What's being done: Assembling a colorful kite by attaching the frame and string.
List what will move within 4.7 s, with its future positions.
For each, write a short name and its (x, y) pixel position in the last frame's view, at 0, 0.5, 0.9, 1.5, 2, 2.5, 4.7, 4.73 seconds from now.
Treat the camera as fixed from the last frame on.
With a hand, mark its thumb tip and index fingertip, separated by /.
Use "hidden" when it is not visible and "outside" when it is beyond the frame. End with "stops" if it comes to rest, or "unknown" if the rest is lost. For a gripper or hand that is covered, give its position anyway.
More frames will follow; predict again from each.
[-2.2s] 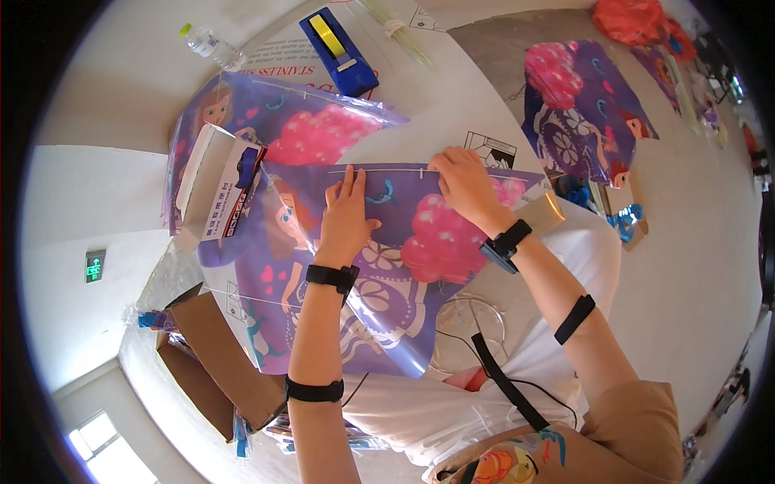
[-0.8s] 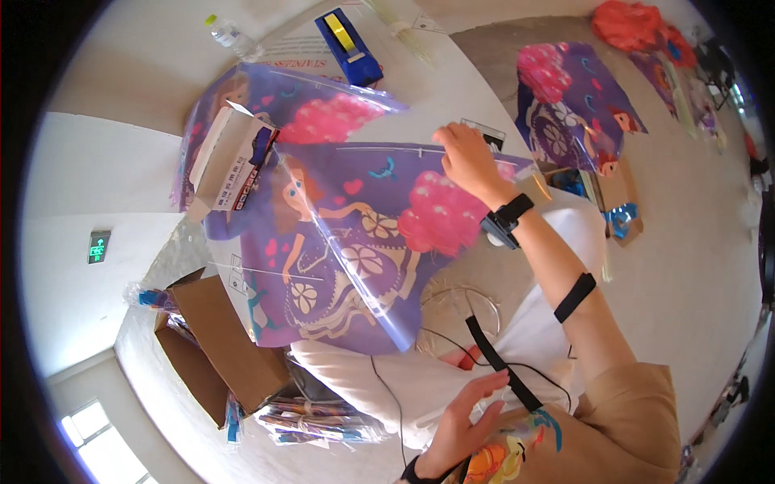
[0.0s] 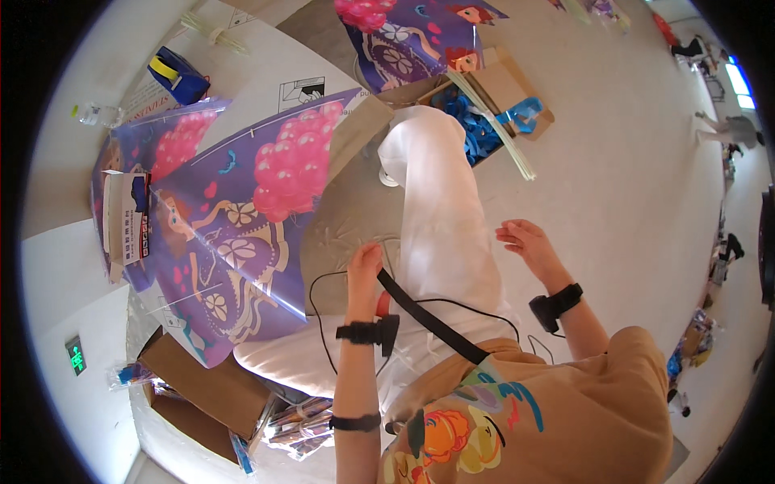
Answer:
long strip of clear tape: hidden (454, 240) (450, 231) (433, 230) (427, 230) (417, 239) (660, 67) (660, 67)
left hand: (374, 250)/(375, 244) (384, 221)/(402, 235) (373, 219)/(385, 218) (369, 233)/(363, 212) (355, 236)/(352, 229) (340, 270)/(337, 260) (409, 374)/(409, 375) (409, 377)/(409, 378)
right hand: (512, 223)/(502, 226) (500, 230)/(491, 233) (505, 227)/(496, 229) (503, 231)/(496, 231) (497, 234)/(491, 230) (497, 222)/(489, 222) (690, 82)/(690, 59) (689, 80)/(688, 57)

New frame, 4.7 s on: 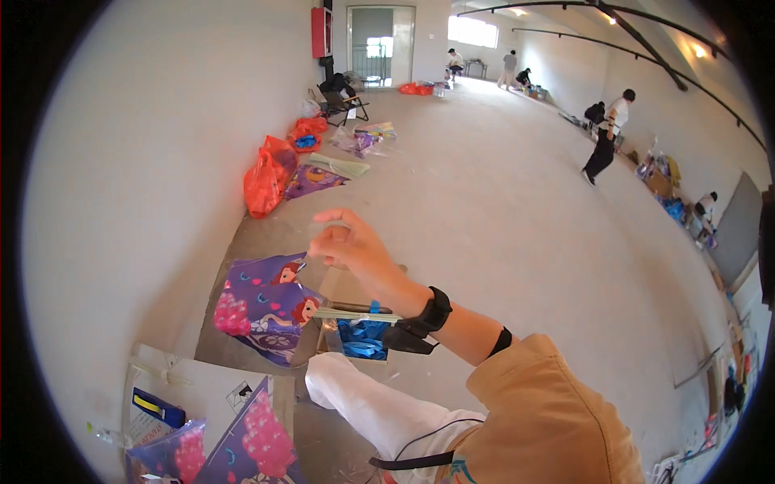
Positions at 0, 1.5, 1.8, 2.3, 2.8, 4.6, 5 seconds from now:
long strip of clear tape: (300, 269) (236, 437) (231, 430) (235, 429) (234, 430) (242, 430) (241, 431)
left hand: outside outside outside outside/(199, 483) (202, 476)/(203, 477) (208, 475)/(208, 477) (209, 475)/(208, 477)
right hand: (317, 243)/(318, 220) (290, 320)/(283, 312) (277, 339)/(271, 332) (281, 364)/(280, 359) (273, 375)/(274, 371) stops

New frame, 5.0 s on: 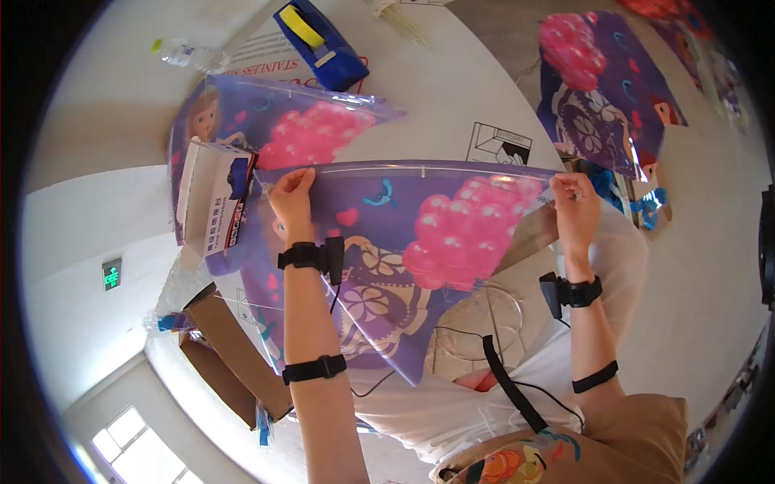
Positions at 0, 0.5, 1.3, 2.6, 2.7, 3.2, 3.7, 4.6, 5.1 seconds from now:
right hand: (555, 180)/(558, 179) (552, 180)/(555, 180) (549, 177)/(554, 177) (400, 151)/(393, 141) (416, 151)/(407, 142) (585, 176)/(583, 162) (335, 152)/(328, 150) (369, 213)/(371, 192) (427, 181)/(426, 165)

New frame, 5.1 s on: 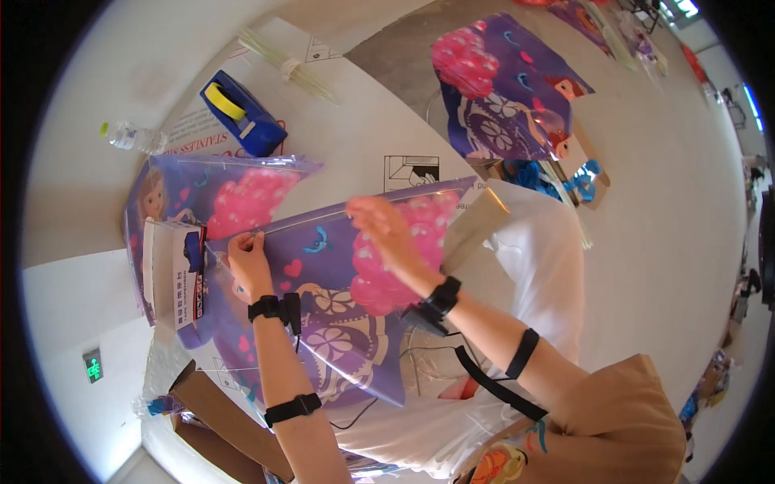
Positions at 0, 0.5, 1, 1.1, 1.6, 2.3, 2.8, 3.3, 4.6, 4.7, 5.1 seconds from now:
purple princess kite: (327, 302) (330, 303) (325, 301) (323, 305) (332, 306) (330, 325) (372, 352) (369, 349) (364, 353) stops
long strip of clear tape: (357, 206) (360, 207) (357, 206) (354, 209) (358, 220) (404, 236) hidden hidden hidden hidden hidden
left hand: (259, 233)/(248, 235) (260, 232)/(250, 234) (239, 240)/(238, 243) (228, 247)/(227, 249) (219, 257)/(205, 244) (502, 360)/(491, 332) (532, 341)/(550, 303) (529, 335)/(524, 327) (543, 342)/(537, 334) (541, 340)/(538, 331) (538, 346)/(527, 334)
right hand: (355, 218)/(353, 204) (512, 174)/(513, 163) (475, 185)/(468, 159) (465, 187)/(455, 165) (481, 201)/(481, 194) (511, 252)/(510, 231) (536, 330)/(561, 296) (535, 334)/(543, 319) (547, 345)/(565, 357) (550, 342)/(565, 348) (551, 333)/(564, 330)

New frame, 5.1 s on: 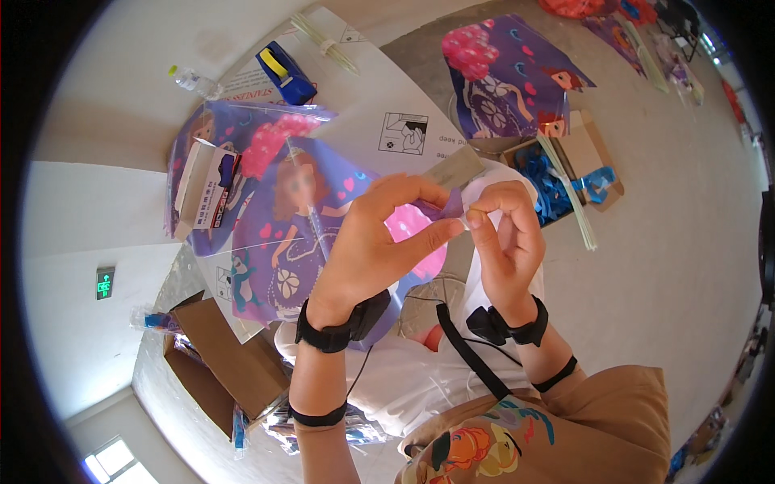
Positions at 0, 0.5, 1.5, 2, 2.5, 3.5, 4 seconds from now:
purple princess kite: (322, 232) (315, 225) (307, 205) (307, 206) (303, 209) (320, 216) (320, 219)
left hand: (448, 216)/(439, 205) (441, 192)/(438, 186) (456, 158)/(452, 151) (453, 158)/(449, 153) (456, 160)/(455, 152) (309, 152)/(306, 154) (311, 151)/(307, 153)
right hand: (467, 214)/(476, 209) (476, 191)/(510, 136) (475, 169)/(509, 130) (471, 167)/(507, 131) (472, 159)/(499, 127) (335, 144)/(328, 120) (334, 145)/(327, 125)

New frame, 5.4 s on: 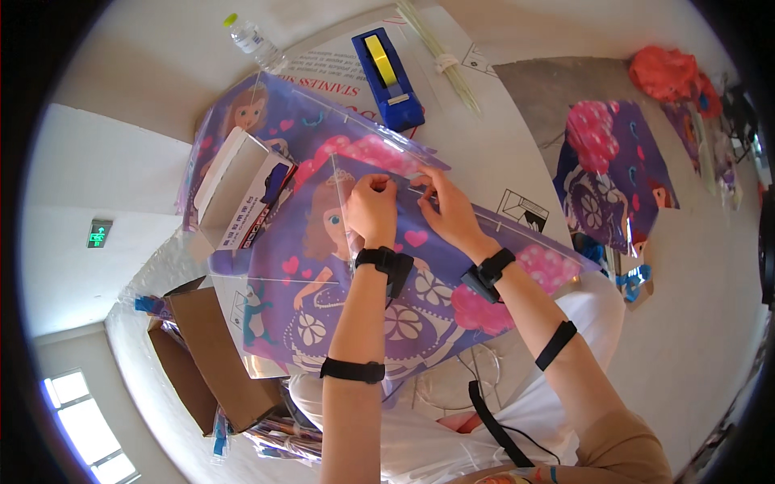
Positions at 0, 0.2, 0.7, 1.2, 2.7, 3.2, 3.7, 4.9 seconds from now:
purple princess kite: (385, 276) (384, 277) (377, 280) (386, 270) (379, 238) (382, 238) (383, 240) (400, 269)
left hand: (388, 182)/(382, 180) (386, 181)/(382, 182) (389, 187)/(384, 185) (387, 175)/(385, 175) (395, 95)/(385, 77) (397, 96)/(385, 80) (393, 97)/(378, 80) (356, 344)/(317, 314)
right hand: (423, 201)/(421, 169) (421, 199)/(420, 163) (399, 184)/(380, 158) (419, 179)/(406, 143) (395, 107)/(418, 102) (397, 107)/(418, 103) (397, 108)/(422, 104) (510, 169)/(497, 137)

